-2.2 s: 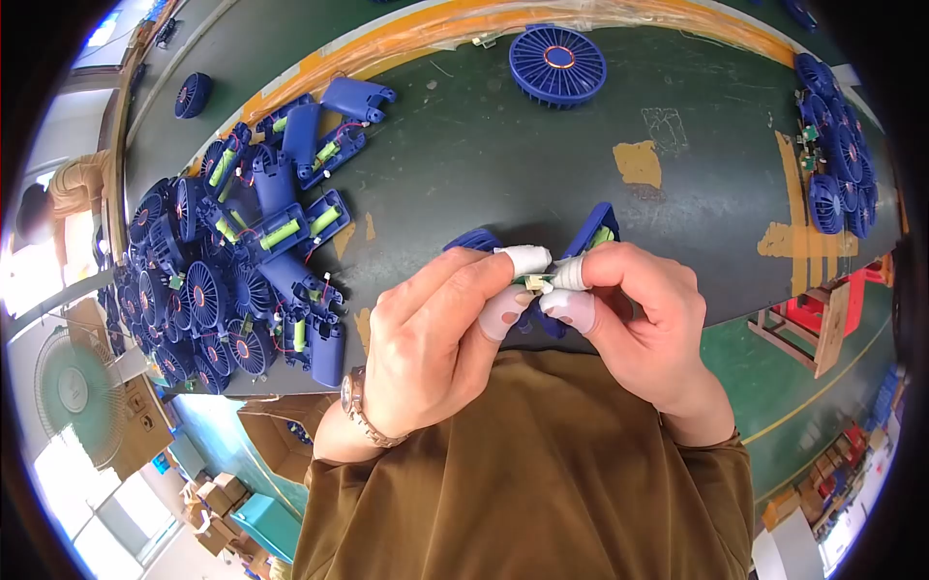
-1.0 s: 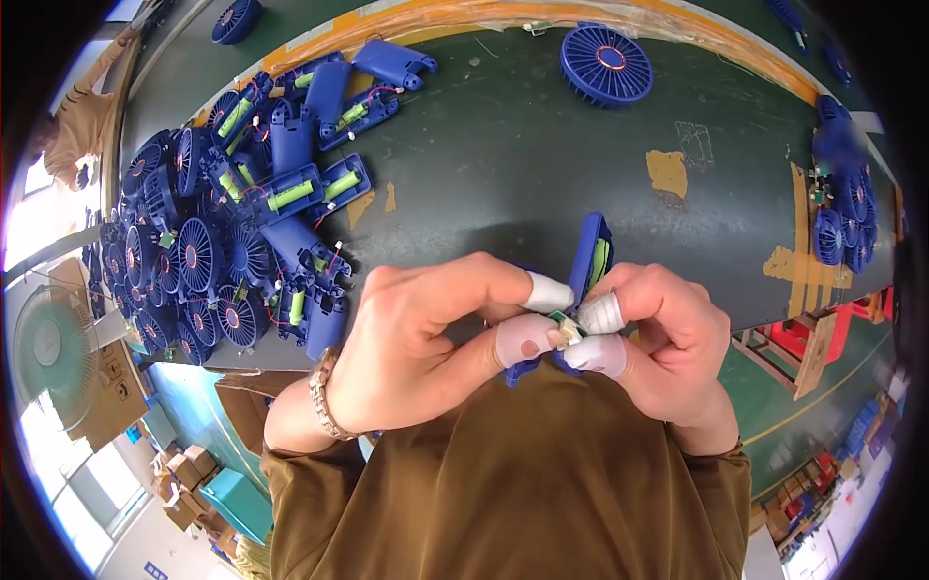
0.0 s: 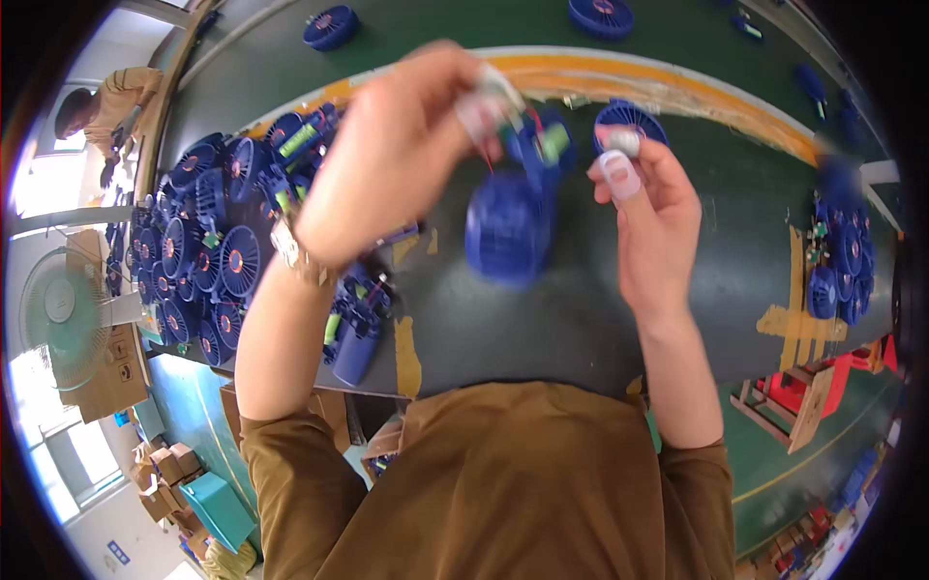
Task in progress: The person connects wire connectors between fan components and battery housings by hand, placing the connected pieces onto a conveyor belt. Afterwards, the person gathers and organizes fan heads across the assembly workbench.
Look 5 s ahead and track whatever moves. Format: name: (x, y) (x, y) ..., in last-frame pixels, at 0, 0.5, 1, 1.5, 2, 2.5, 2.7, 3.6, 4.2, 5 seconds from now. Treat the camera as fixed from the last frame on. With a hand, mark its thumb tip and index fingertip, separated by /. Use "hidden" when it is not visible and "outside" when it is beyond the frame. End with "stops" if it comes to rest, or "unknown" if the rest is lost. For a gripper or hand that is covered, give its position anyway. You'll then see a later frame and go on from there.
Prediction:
blue fan head with circuit board: (508, 228) (711, 25) stops
blue battery housing: (543, 145) (514, 2) hidden hidden hidden hidden hidden hidden hidden hidden
blue fan head with circuit board: (629, 125) (629, 125) (635, 177) (488, 303) (523, 309) (553, 318) (569, 322) (598, 314) (561, 337) outside
blue battery housing: (482, 132) (493, 138) (642, 302) (622, 300) (612, 312) (587, 374) (589, 378) (597, 374) (573, 383) outside
blue fan head with circuit board: (331, 26) (331, 26) (331, 26) (331, 26) (331, 26) (331, 26) (331, 26) hidden hidden outside
left hand: (502, 106)/(503, 102) (575, 76)/(574, 59) (569, 182)/(557, 142) (486, 270)/(462, 230) (529, 293)/(522, 248) (583, 332)/(586, 295) (595, 331)/(590, 292) (595, 355)/(577, 335) (571, 351)/(558, 335) outside
right hand: (594, 163)/(601, 143) (490, 140)/(496, 121) (648, 308)/(663, 281) (628, 306)/(639, 291) (650, 343)/(662, 316) (632, 361)/(638, 341) (646, 365)/(644, 344) (623, 352)/(645, 343) (593, 343)/(611, 335) (428, 165)/(437, 151)

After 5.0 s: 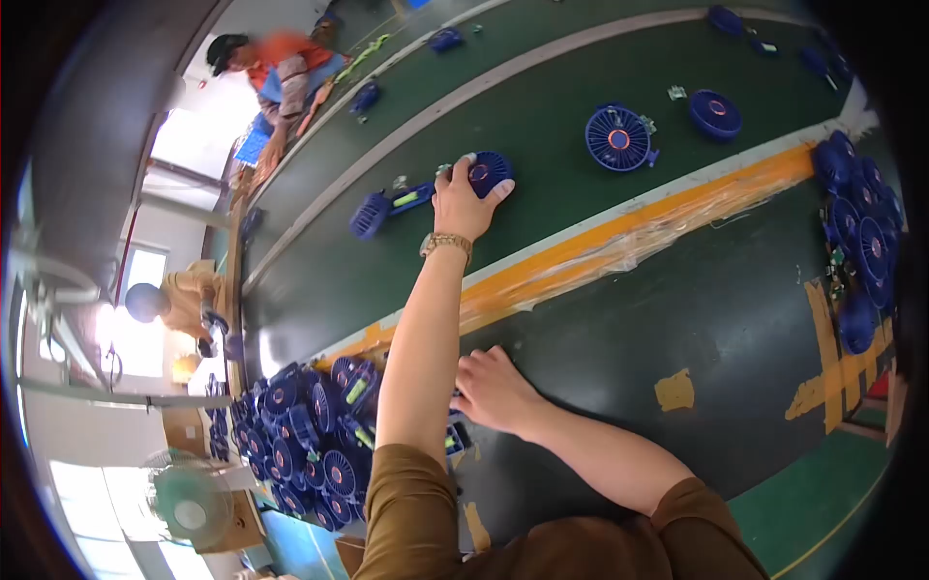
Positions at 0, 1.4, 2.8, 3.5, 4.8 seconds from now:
blue fan head with circuit board: (486, 174) (485, 510) (490, 506) (512, 531) (525, 538)
blue battery housing: (443, 432) (443, 432) (626, 462) (580, 518) (582, 501)
left hand: (501, 189)/(469, 164) (548, 513)/(549, 503) (567, 473)/(566, 454) (545, 509)/(539, 484) (549, 554)/(534, 547)
right hand: (453, 399)/(457, 385) (500, 420)/(511, 400) (650, 460)/(643, 435) (606, 509)/(605, 500) (564, 543)/(561, 548)

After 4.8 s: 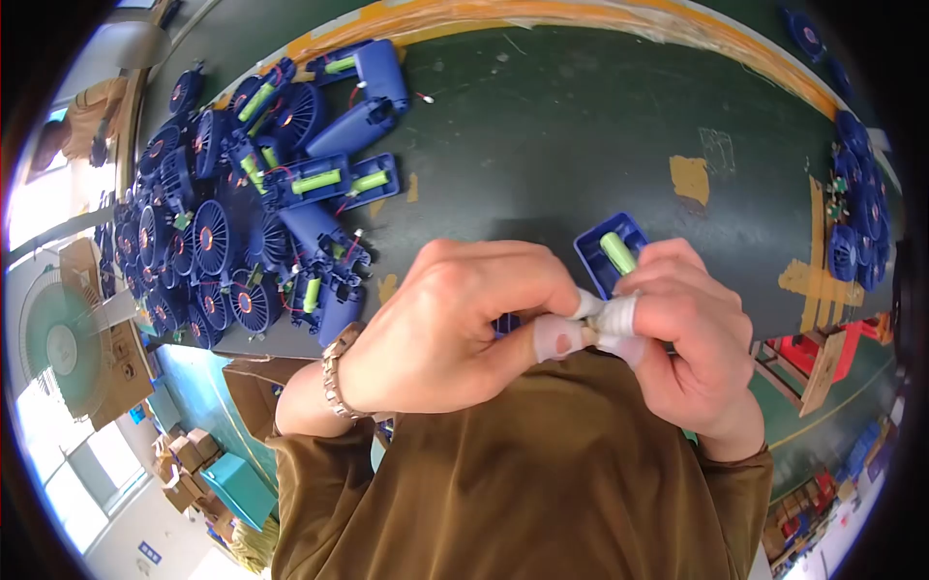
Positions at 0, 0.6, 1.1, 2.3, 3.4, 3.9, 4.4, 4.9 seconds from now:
blue battery housing: (615, 255) outside hidden hidden hidden hidden hidden hidden
blue fan head with circuit board: (296, 116) (296, 116) (296, 116) (296, 116) (296, 116) (304, 127) (611, 352) (576, 369)
blue battery housing: (382, 72) (382, 72) (656, 192) (681, 139) (560, 195) (568, 238) (592, 230) (591, 250)
left hand: (584, 337)/(552, 322) outside (298, 91)/(276, 72) (535, 201)/(502, 134) (373, 148)/(375, 127) (339, 148)/(329, 145) (545, 302)/(541, 220) (541, 321)/(545, 272)
right hand: (604, 319)/(619, 320) (422, 100)/(427, 92) (653, 191)/(662, 181) (677, 151)/(677, 141) (540, 251)/(540, 250) (584, 229)/(583, 223) (595, 300)/(597, 280) (587, 314)/(594, 294)

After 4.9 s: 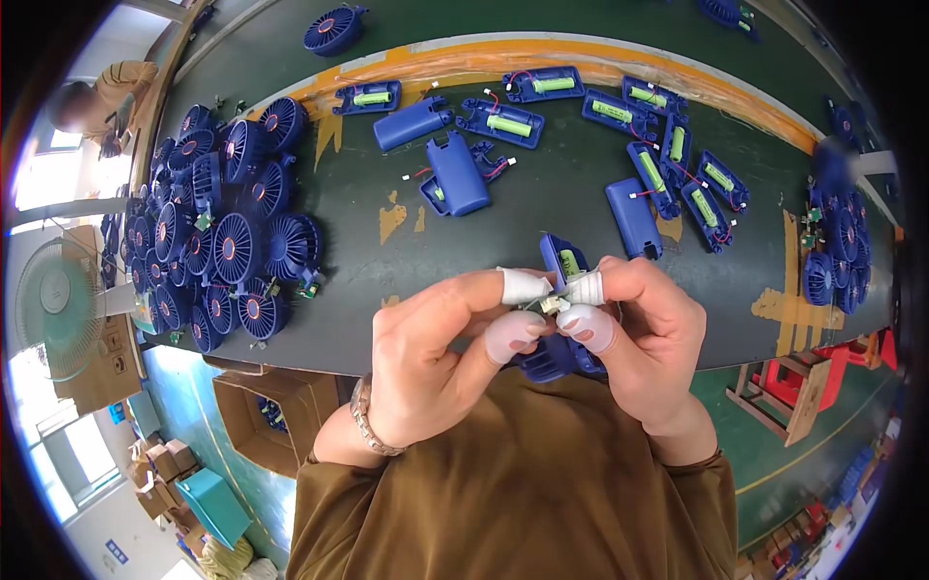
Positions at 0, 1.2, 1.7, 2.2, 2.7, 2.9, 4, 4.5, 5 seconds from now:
blue fan head with circuit board: (555, 357) (625, 289) (600, 240) outside hidden hidden hidden hidden hidden
blue battery housing: (566, 262) (587, 216) (617, 234) outside hidden hidden hidden hidden hidden
blue fan head with circuit board: (334, 29) (334, 29) (334, 29) (334, 29) (494, 253) (480, 291) (519, 311) (593, 332) (569, 338)
blue battery housing: (653, 99) (653, 99) (653, 99) (641, 97) (644, 47) (611, 230) (598, 275) (637, 268) (625, 266)
left hand: (527, 319)/(531, 281) (569, 253)/(572, 244) (589, 169)/(582, 165) outside (506, 300)/(538, 230) (503, 336)/(518, 276) (561, 285)/(556, 244) (598, 306)/(602, 284) (591, 300)/(592, 286)
right hand: (563, 313)/(569, 298) (608, 255)/(597, 231) (611, 171)/(609, 162) (645, 84)/(654, 79) (692, 54)/(683, 49) (638, 221)/(639, 201) (629, 302)/(629, 288) (630, 313)/(652, 303) (622, 308)/(631, 300)

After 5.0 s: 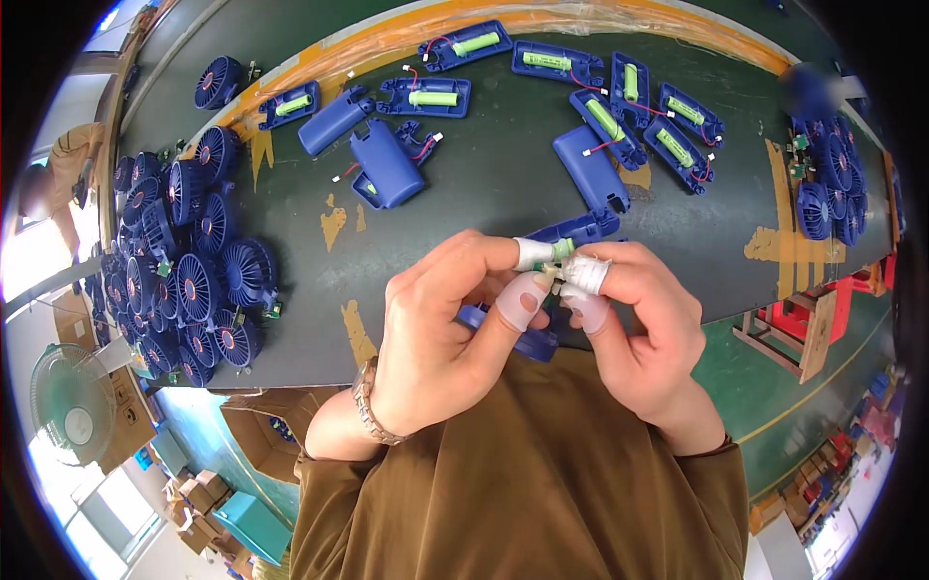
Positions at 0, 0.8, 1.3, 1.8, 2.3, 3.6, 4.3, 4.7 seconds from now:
blue fan head with circuit board: (511, 332) (516, 323) (519, 294) (539, 320) (509, 342) outside stops
blue battery housing: (572, 235) (532, 246) (544, 234) (573, 239) (553, 251) hidden hidden hidden
blue fan head with circuit board: (219, 83) (219, 83) (219, 83) (219, 83) (219, 83) outside (526, 279) (506, 382)
blue battery housing: (607, 126) (607, 126) (607, 126) (607, 126) (607, 126) (615, 119) (591, 304) (618, 257)
left hand: (532, 283)/(531, 267) (512, 295)/(507, 279) (498, 283)/(490, 246) (533, 299)/(517, 282) (517, 315)/(505, 300) outside (526, 237)/(531, 184) (530, 319)/(537, 272)
right hand: (572, 287)/(579, 279) (555, 291)/(553, 262) (568, 287)/(567, 275) (589, 286)/(591, 273) (569, 308)/(573, 292) (635, 133)/(639, 114) (596, 300)/(602, 281) (588, 312)/(604, 308)

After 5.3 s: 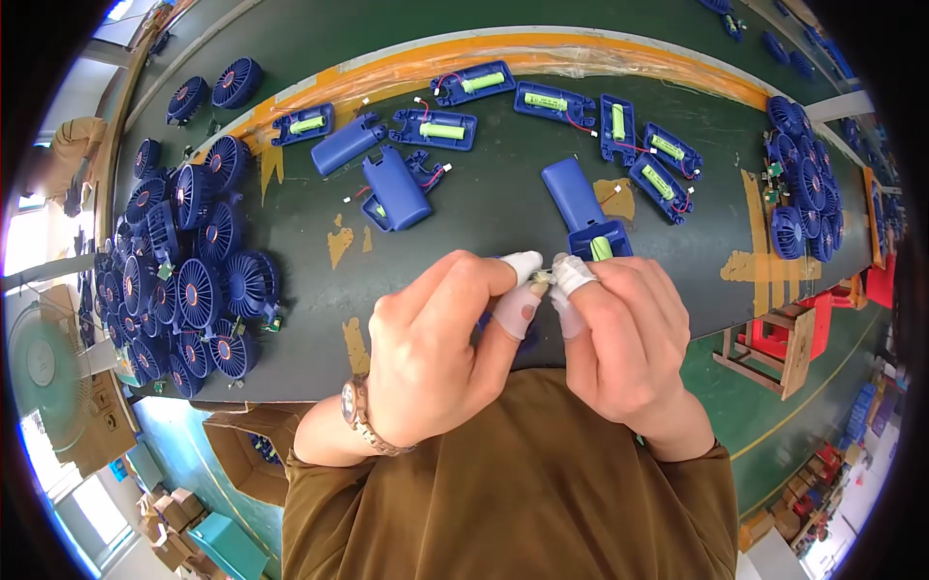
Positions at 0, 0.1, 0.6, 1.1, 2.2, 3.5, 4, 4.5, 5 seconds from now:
blue fan head with circuit board: (505, 322) (499, 311) (483, 315) (468, 258) outside stops
blue battery housing: (599, 245) (597, 237) (530, 245) (540, 259) outside stops
blue fan head with circuit board: hidden hidden hidden hidden hidden (334, 132) (406, 295) (373, 335) (365, 330)
blue battery housing: (660, 187) (660, 187) (660, 187) (660, 187) hidden (662, 181) (612, 172) (643, 200) (588, 267)
left hand: (514, 288)/(504, 281) (511, 286)/(501, 281) (502, 278)/(494, 269) (494, 311)/(480, 300) (584, 42)/(590, 33) (257, 83)/(261, 68) (398, 332)/(379, 264) (373, 308)/(361, 260) (345, 311)/(342, 286)
right hand: (561, 290)/(573, 274) (563, 288)/(569, 275) (545, 287)/(556, 275) (540, 304)/(543, 295) (653, 126)/(661, 104) (659, 195)/(679, 159) (624, 176)/(612, 161) (668, 195)/(657, 174) (606, 249)/(598, 235)

